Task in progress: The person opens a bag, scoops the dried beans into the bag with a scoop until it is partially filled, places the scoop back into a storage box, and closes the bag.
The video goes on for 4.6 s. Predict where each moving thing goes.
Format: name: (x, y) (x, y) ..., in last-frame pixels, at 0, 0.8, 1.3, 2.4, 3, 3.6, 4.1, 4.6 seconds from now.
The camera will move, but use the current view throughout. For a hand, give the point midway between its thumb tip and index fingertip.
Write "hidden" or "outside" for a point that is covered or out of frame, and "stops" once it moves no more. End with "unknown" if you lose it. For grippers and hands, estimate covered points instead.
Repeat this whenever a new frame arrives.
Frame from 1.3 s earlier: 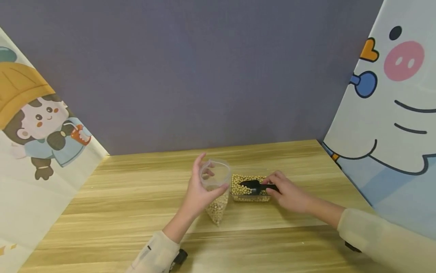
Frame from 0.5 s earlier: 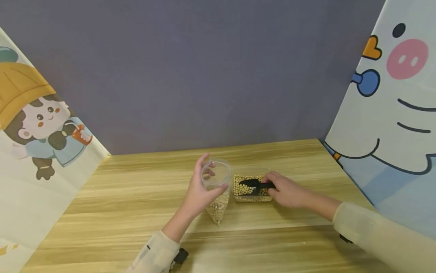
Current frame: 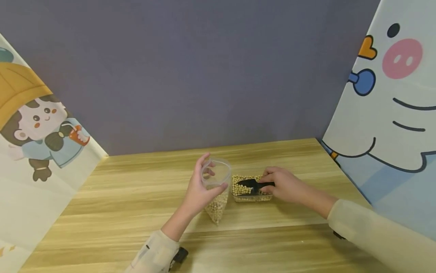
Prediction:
black plastic scoop: (252, 184) (256, 180) (256, 153) (240, 151) (269, 173) (260, 177) (251, 178) (248, 182)
right hand: (262, 189) (272, 182) (272, 152) (257, 145) (283, 169) (272, 174) (263, 178) (262, 182)

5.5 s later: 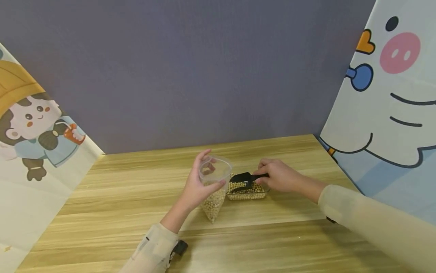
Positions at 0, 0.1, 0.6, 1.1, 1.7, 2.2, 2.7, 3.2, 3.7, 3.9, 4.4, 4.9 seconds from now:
black plastic scoop: (243, 180) (243, 181) (243, 182) (243, 184) (239, 184) (239, 184) (239, 183) (249, 161) (230, 154) (228, 154) (250, 157) (257, 170)
right hand: (257, 180) (257, 181) (255, 180) (255, 184) (252, 183) (251, 185) (253, 183) (263, 160) (245, 145) (242, 145) (264, 152) (266, 167)

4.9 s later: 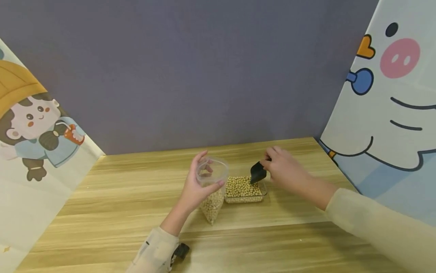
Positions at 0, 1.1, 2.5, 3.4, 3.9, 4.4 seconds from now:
black plastic scoop: (258, 172) (249, 179) (242, 186) (255, 169) (253, 159) (236, 160)
right hand: (267, 169) (258, 179) (253, 185) (269, 169) (269, 159) (253, 157)

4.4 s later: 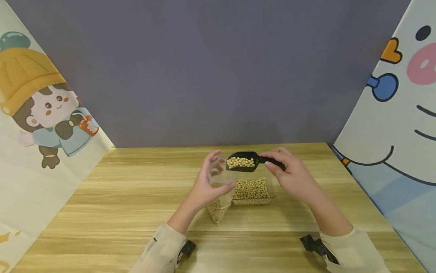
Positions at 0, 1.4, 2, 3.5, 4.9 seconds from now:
black plastic scoop: (247, 162) (273, 177) (262, 187) (258, 183) (239, 158)
left hand: (229, 168) (220, 166) (220, 165) (221, 166) (229, 170)
right hand: (265, 160) (283, 171) (272, 186) (274, 184) (256, 149)

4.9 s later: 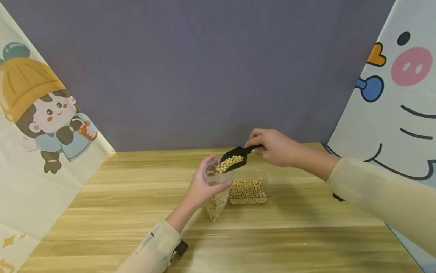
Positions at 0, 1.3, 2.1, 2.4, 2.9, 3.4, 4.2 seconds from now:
black plastic scoop: (235, 159) (258, 158) (255, 183) (253, 183) (247, 185) (243, 186) (245, 193)
right hand: (251, 150) (272, 155) (267, 180) (264, 183) (258, 187) (254, 189) (255, 196)

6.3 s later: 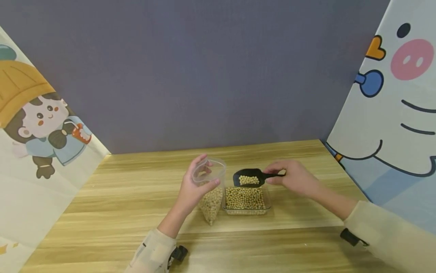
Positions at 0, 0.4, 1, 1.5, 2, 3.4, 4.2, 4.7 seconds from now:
black plastic scoop: (253, 177) (240, 154) (233, 156) (252, 173) (262, 183) (256, 196) (255, 199) (258, 188)
right hand: (265, 178) (253, 150) (247, 152) (266, 173) (271, 182) (264, 191) (263, 201) (268, 188)

